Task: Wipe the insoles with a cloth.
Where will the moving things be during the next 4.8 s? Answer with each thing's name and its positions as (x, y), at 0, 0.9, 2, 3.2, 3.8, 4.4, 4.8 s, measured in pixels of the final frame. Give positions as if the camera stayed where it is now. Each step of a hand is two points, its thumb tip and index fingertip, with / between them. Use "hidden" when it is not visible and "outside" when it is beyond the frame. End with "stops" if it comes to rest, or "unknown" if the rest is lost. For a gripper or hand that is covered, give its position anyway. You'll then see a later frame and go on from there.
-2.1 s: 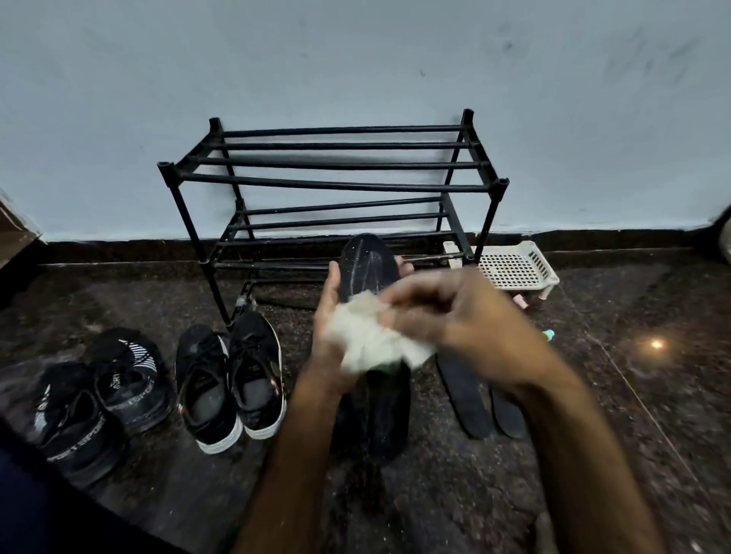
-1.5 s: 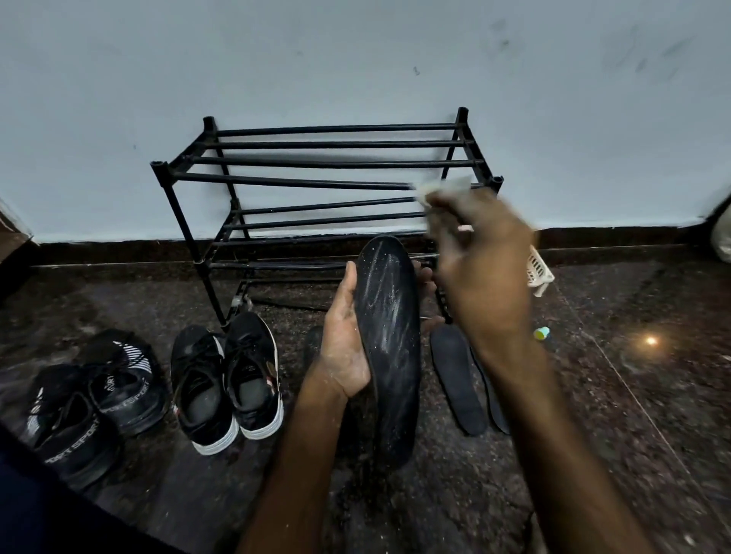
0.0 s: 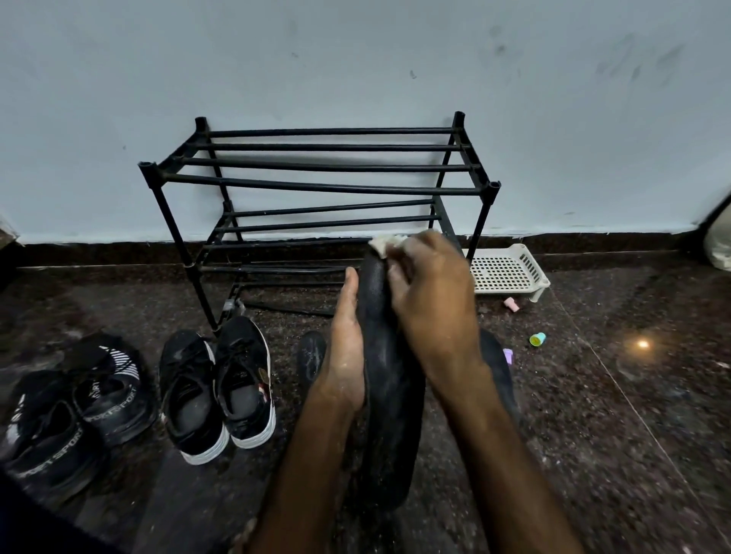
black insole: (391, 371) (390, 367) (383, 360) (375, 393) (383, 380) (379, 370) (379, 367)
small white cloth: (389, 244) (387, 269) (370, 282) (401, 296) (366, 303) (376, 312) (360, 311)
left hand: (361, 275)/(412, 275) (357, 266)/(408, 273) (349, 264)/(406, 272) (351, 315)/(413, 336) (356, 319)/(411, 330) (351, 313)/(403, 318) (353, 316)/(402, 322)
right hand: (387, 264)/(389, 247) (386, 288)/(379, 276) (375, 299)/(371, 290) (401, 295)/(402, 293) (381, 314)/(374, 303) (378, 320)/(378, 314) (368, 322)/(367, 314)

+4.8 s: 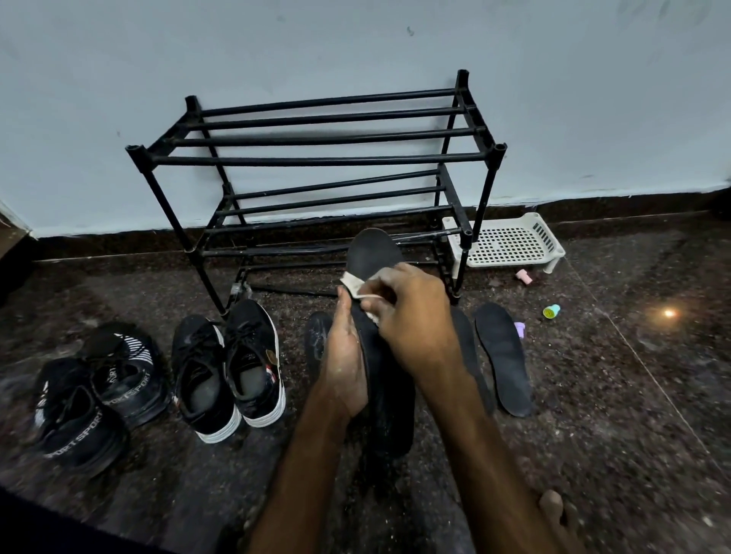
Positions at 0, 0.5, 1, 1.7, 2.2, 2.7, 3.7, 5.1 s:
black insole: (379, 345) (385, 338) (381, 339) (379, 334) (371, 325) (376, 324) (388, 328) (384, 341)
small white cloth: (356, 288) (399, 252) (365, 293) (357, 286) (372, 300) (368, 281) (396, 274) (402, 235)
left hand: (351, 293)/(400, 298) (352, 286)/(405, 292) (345, 280)/(408, 286) (341, 279)/(397, 279) (333, 271)/(390, 272) (340, 266)/(394, 272) (358, 269)/(414, 275) (376, 268)/(436, 290)
right hand: (366, 299)/(364, 291) (401, 268)/(404, 257) (370, 305)/(372, 297) (371, 296)/(361, 286) (379, 301)/(378, 302) (367, 279)/(371, 276) (390, 276)/(393, 254) (404, 252)/(401, 229)

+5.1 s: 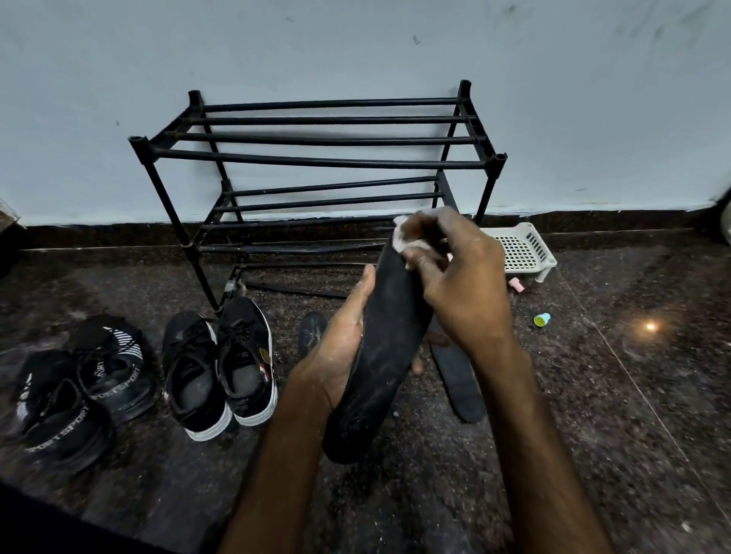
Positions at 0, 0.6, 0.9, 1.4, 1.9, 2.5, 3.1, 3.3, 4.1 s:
black insole: (385, 340) (379, 345) (381, 334) (371, 330) (391, 325) (370, 308) (400, 323) (357, 311) (352, 285)
small white cloth: (407, 236) (407, 251) (400, 267) (374, 310) (402, 269) (392, 304) (396, 254) (379, 333) (373, 315)
left hand: (380, 268)/(437, 292) (374, 273)/(426, 287) (358, 269)/(414, 281) (341, 262)/(402, 272) (365, 265)/(416, 271) (327, 255)/(396, 256) (361, 265)/(421, 262) (311, 270)/(371, 254) (319, 268)/(394, 263)
right hand: (407, 253)/(406, 231) (404, 268)/(414, 219) (404, 277)/(406, 251) (379, 313)/(368, 309) (405, 271)/(398, 257) (389, 319)/(384, 308) (398, 253)/(394, 237) (369, 335)/(366, 326) (368, 314)/(366, 307)

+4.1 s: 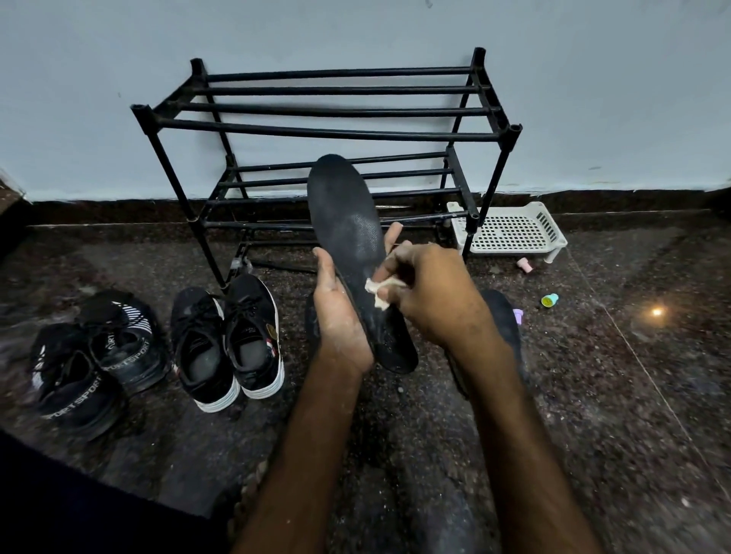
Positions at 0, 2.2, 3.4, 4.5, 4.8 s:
black insole: (360, 259) (339, 255) (346, 256) (390, 313) (374, 343)
small white cloth: (382, 289) (384, 317) (396, 277) (466, 290) (437, 312)
left hand: (327, 240)/(403, 237) (306, 238)/(366, 231) (312, 239)/(369, 234) (362, 281)/(410, 292) (350, 309)/(394, 323)
right hand: (376, 288)/(374, 281) (370, 310)/(379, 302) (391, 279)/(393, 267) (468, 274)/(469, 269) (438, 293)/(439, 304)

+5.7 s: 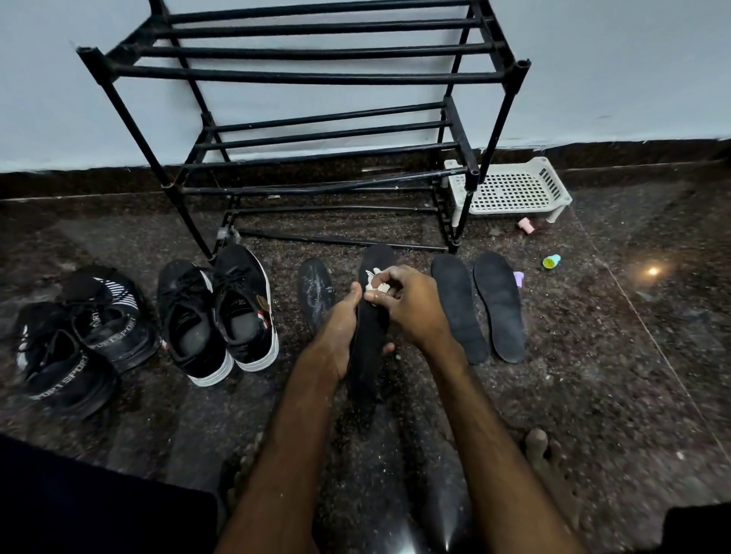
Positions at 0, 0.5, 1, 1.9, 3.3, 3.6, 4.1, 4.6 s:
black insole: (369, 326) (382, 323) (379, 323) (376, 337) (409, 282) (390, 295) stops
small white cloth: (377, 283) (385, 271) (382, 272) (445, 278) (447, 307) (437, 306) (402, 316) (368, 316)
black insole: (315, 296) (315, 296) (315, 296) (315, 296) (315, 296) (315, 296) (331, 310) (327, 312)
left hand: (356, 284)/(395, 300) (365, 281)/(398, 298) (363, 279)/(396, 295) (355, 296)/(387, 311) (387, 289)/(397, 290) (345, 273)/(346, 289) (321, 322)/(311, 321) (310, 326)/(304, 317)
right hand: (366, 295)/(373, 286) (383, 277)/(383, 269) (384, 279)/(382, 267) (450, 287)/(449, 276) (441, 304)/(442, 299) (431, 302)/(433, 297) (395, 310)/(395, 308) (344, 306)/(353, 326)

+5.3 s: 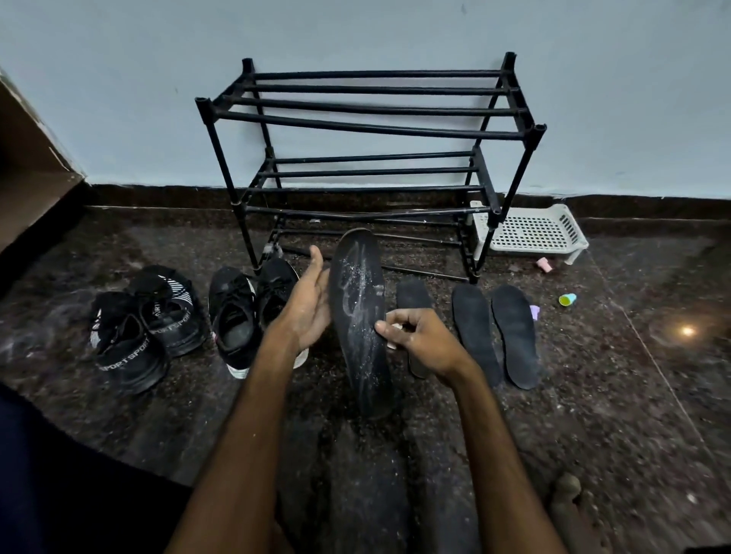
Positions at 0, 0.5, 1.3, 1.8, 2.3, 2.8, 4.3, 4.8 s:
small white cloth: (394, 335) (405, 329) (375, 338) (399, 303) (397, 288) (336, 286) (381, 313) (385, 237)
black insole: (362, 320) (371, 317) (342, 318) (344, 315) (342, 306) (326, 310) (302, 292) (342, 308)
left hand: (316, 251)/(358, 267) (332, 357)/(331, 345) (306, 260)/(362, 269) (311, 262)/(362, 269) (317, 255)/(372, 267) (313, 249)/(362, 257) (261, 249)/(313, 246) (315, 259)/(355, 262)
right hand: (374, 324)/(390, 341) (383, 318)/(397, 335) (360, 321)/(360, 333) (402, 306)/(406, 298) (391, 293)/(411, 278) (354, 293)/(340, 290) (395, 311)/(381, 309) (394, 249)/(388, 235)

